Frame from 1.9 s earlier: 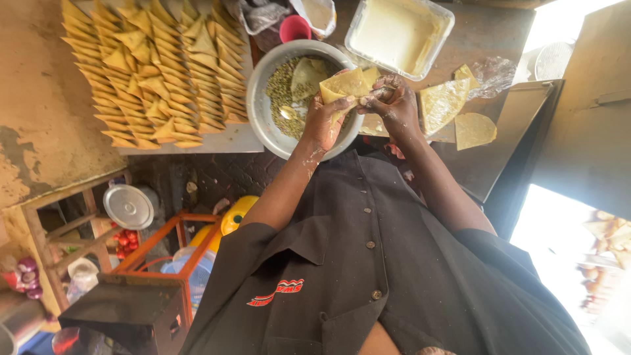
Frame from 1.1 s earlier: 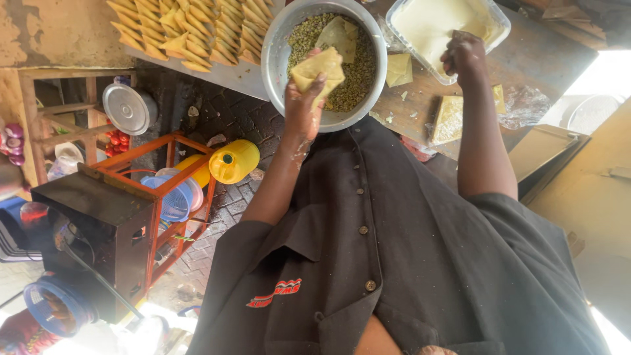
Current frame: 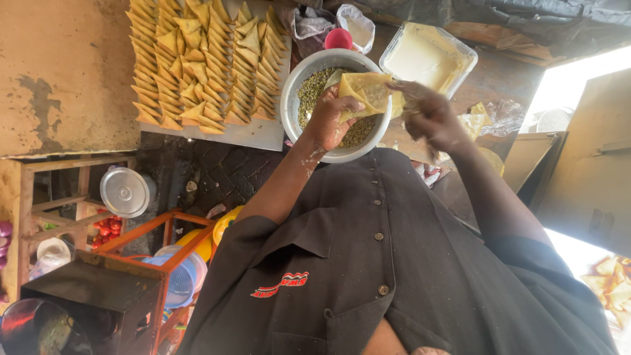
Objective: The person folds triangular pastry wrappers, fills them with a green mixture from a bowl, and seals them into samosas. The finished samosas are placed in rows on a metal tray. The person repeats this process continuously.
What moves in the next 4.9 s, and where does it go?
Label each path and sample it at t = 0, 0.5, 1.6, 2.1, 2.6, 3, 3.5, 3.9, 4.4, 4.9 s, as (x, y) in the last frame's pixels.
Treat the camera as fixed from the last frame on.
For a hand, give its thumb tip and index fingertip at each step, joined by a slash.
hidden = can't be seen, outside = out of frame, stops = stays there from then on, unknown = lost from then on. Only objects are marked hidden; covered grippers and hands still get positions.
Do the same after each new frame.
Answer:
folded samosa: (366, 93) (346, 96) (317, 105) (322, 119) (324, 108) (315, 99) (321, 128) (309, 126) (268, 113) (274, 122)
left hand: (359, 105)/(365, 83) (341, 108)/(347, 92) (303, 119)/(314, 98) (328, 129)/(335, 114) (318, 123)/(327, 104) (301, 106)/(318, 91) (313, 136)/(328, 126) (296, 134)/(309, 118) (259, 129)/(261, 113) (252, 129)/(262, 122)
right hand: (408, 121)/(394, 88) (377, 108)/(358, 83) (332, 118)/(321, 92) (315, 117)/(314, 106) (315, 98)/(321, 75) (310, 120)/(312, 90) (323, 111)/(321, 86) (303, 107)/(304, 74) (271, 117)/(274, 95) (281, 120)/(280, 100)

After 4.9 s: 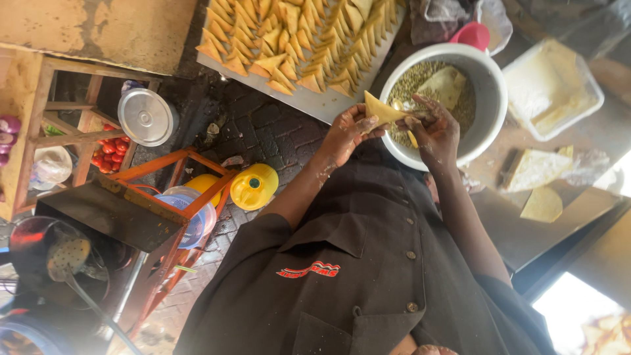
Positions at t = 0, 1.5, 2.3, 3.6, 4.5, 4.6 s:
folded samosa: (382, 111) (285, 86) stops
folded samosa pastry cone: (496, 123) (496, 123) (496, 123) hidden (415, 125) (399, 115)
loose pastry sheet: (444, 87) (444, 87) (448, 94) (526, 146) stops
left hand: (372, 119)/(378, 110) (286, 91)/(283, 96) (295, 138)/(287, 140) (311, 137)/(307, 138) (417, 155)/(423, 137) (410, 138)/(414, 125)
right hand: (408, 119)/(414, 95) (460, 95)/(473, 82) (447, 95)/(458, 93) (514, 118)/(513, 121) (429, 144)/(437, 124) (415, 140)/(420, 124)

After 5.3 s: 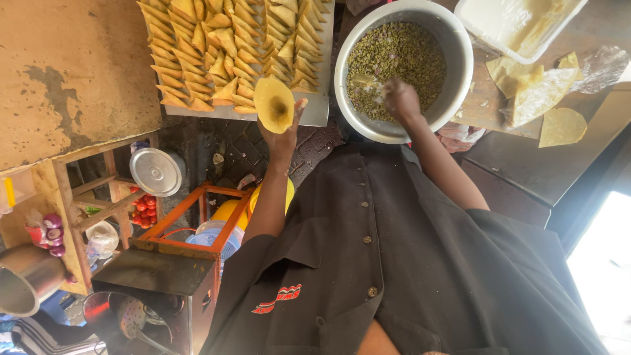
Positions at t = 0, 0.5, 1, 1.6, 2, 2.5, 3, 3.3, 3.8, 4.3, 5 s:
folded samosa pastry cone: (274, 105) (316, 80) (350, 82) (407, 55) (366, 39) outside outside outside (411, 27) (432, 22) (384, 75)
small gold spoon: (373, 87) (381, 109) (404, 95) (422, 89) (413, 96) (405, 101) stops
left hand: (304, 102)/(291, 101) (336, 90)/(318, 74) (355, 101)/(347, 82) (407, 81)/(401, 47) (373, 67)/(371, 42) (428, 59)/(428, 15) (464, 75)/(465, 25) (425, 81)/(435, 53) (425, 70)/(434, 56) (455, 40)/(465, 22) (424, 75)/(406, 46)
right hand: (390, 84)/(385, 95) (381, 113)/(378, 102) (426, 105)/(410, 98) (438, 119)/(431, 107) (420, 109)/(408, 99) (409, 92)/(401, 79) (448, 61)/(450, 45) (412, 71)/(419, 53) (428, 54)/(426, 27) (489, 66)/(490, 50) (518, 27)/(508, 11)

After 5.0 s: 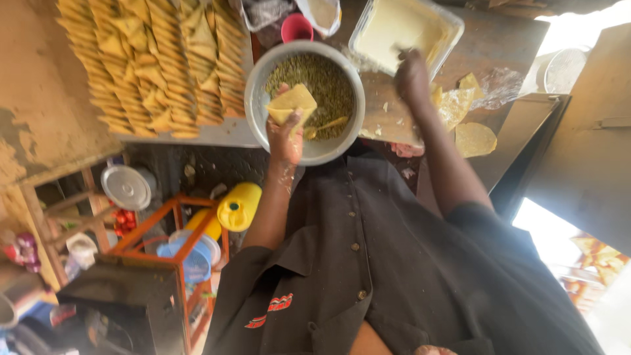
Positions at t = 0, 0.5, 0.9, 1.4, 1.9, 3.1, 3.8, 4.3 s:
folded samosa pastry cone: (292, 105) (292, 109) (332, 100) (307, 121) (292, 124) (292, 126) (285, 136) (294, 136)
left hand: (301, 114)/(285, 88) (300, 111)/(286, 90) (323, 109)/(331, 84) (300, 128)/(308, 108) (286, 134)/(291, 110) (288, 137)/(293, 113) (301, 135)/(308, 117) (304, 143)/(303, 109)
right hand: (406, 58)/(397, 44) (410, 41)/(405, 38) (363, 125)/(352, 105) (345, 145)/(326, 118) (345, 120)/(323, 95) (329, 144)/(300, 117) (298, 152)/(274, 131) (286, 133)/(283, 119)

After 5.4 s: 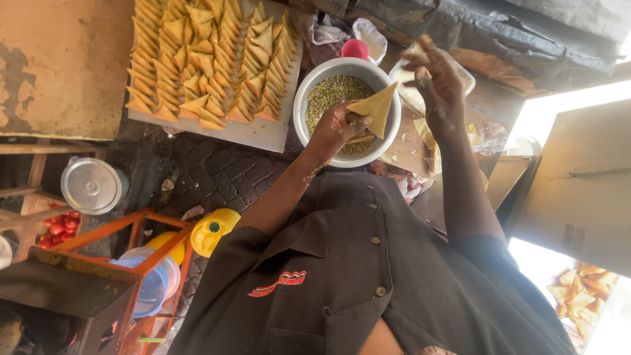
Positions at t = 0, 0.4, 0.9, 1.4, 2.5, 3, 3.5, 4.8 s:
folded samosa pastry cone: (375, 108) (353, 106) (310, 137) (261, 87) hidden hidden hidden hidden
stack of pastry wrappers in clear plastic: (456, 151) (456, 151) (456, 151) (456, 151) (456, 151) (456, 151) (450, 163) (440, 160)
left hand: (368, 121)/(373, 108) (345, 109)/(355, 101) (301, 137)/(305, 128) (257, 86)/(252, 78) (260, 68)/(259, 61) (366, 129)/(366, 127) (425, 170)/(420, 153) (416, 169)/(410, 167)
right hand: (414, 74)/(422, 41) (364, 118)/(356, 98) (319, 122)/(320, 104) (333, 112)/(347, 88) (436, 177)/(441, 167) (430, 150)/(428, 147) (471, 164)/(471, 160) unknown

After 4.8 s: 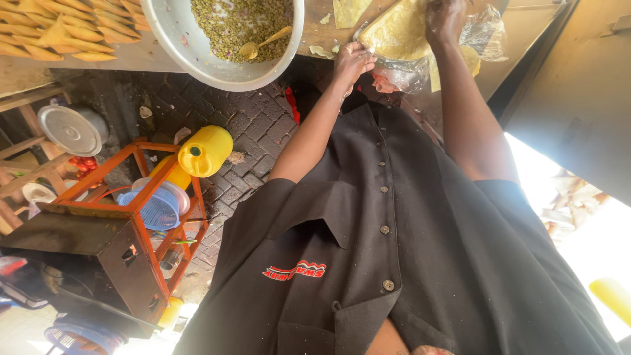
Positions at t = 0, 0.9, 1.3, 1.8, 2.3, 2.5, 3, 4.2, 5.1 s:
left hand: (370, 50)/(367, 46) (368, 40)/(365, 30) (374, 44)/(368, 42) (358, 37)/(358, 32) (348, 28)/(349, 27) (347, 27)/(342, 25) (382, 26)/(377, 12) (388, 37)/(393, 6) (392, 44)/(392, 20)

